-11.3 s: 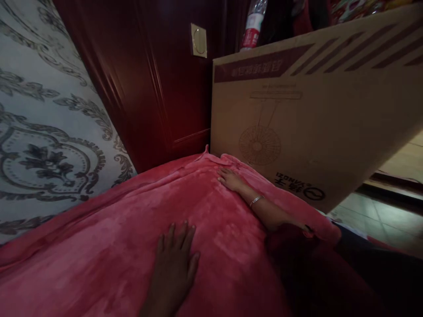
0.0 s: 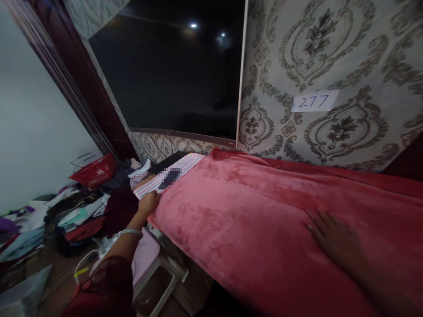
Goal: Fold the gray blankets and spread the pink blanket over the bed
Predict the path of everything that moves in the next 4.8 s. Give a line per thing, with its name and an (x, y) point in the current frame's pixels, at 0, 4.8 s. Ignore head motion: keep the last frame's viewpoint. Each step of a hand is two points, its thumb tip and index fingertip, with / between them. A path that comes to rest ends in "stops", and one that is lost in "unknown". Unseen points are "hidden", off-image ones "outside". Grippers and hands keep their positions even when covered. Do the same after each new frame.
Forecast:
left hand: (159, 193)/(158, 199) (196, 185)/(192, 179)

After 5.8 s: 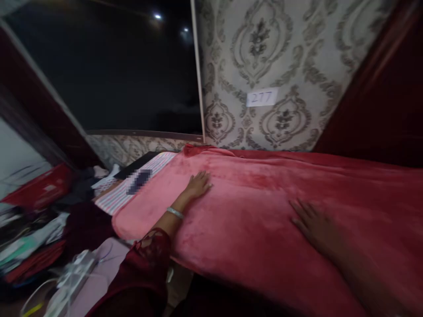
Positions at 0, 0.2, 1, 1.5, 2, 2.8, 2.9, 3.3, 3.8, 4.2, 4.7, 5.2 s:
left hand: (209, 185)/(208, 175) (215, 182)/(215, 175) (222, 175)/(217, 170) (263, 189)/(261, 178) (260, 189)/(258, 178) (259, 191)/(254, 179) (260, 189)/(256, 178) (263, 188)/(261, 178) (265, 189)/(264, 180) (271, 197)/(272, 190) (322, 262)/(325, 236) (208, 208)/(206, 195)
right hand: (291, 216)/(289, 203) (290, 213)/(288, 199) (353, 216)/(356, 202) (306, 216)/(304, 197) (399, 208)/(404, 198) outside outside (402, 219)/(406, 206) (309, 253)/(300, 225) (294, 253)/(284, 225) (351, 230)/(355, 216) (349, 234)/(352, 220)

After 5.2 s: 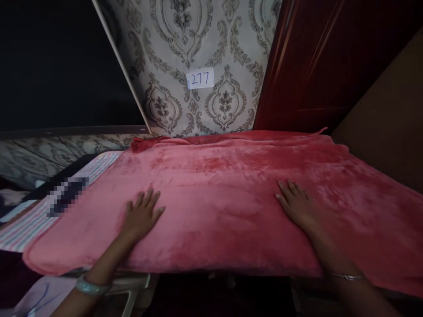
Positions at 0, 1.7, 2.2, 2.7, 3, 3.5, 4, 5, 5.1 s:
left hand: (162, 207)/(159, 194) (151, 221)/(152, 205) (145, 207)/(145, 192) (117, 181)/(114, 179) (201, 174)/(201, 163) (227, 180)/(228, 169) stops

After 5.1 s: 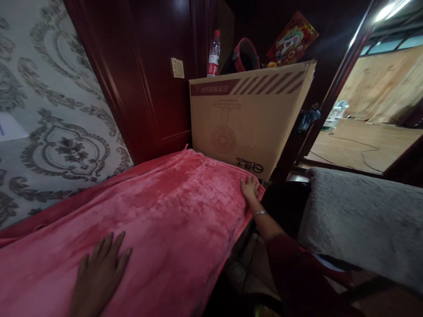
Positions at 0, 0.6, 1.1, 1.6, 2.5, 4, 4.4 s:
left hand: (122, 252)/(120, 236) (124, 251)/(121, 236) (123, 253)/(121, 237) (126, 254)/(124, 237) (125, 252)/(123, 237) (237, 214)/(228, 200) (190, 257)/(182, 234)
right hand: (244, 180)/(249, 176) (230, 195)/(232, 188) (213, 189)/(213, 181) (197, 205)/(194, 196) (183, 242)/(177, 225) (228, 186)/(228, 179) (228, 187)/(229, 180)

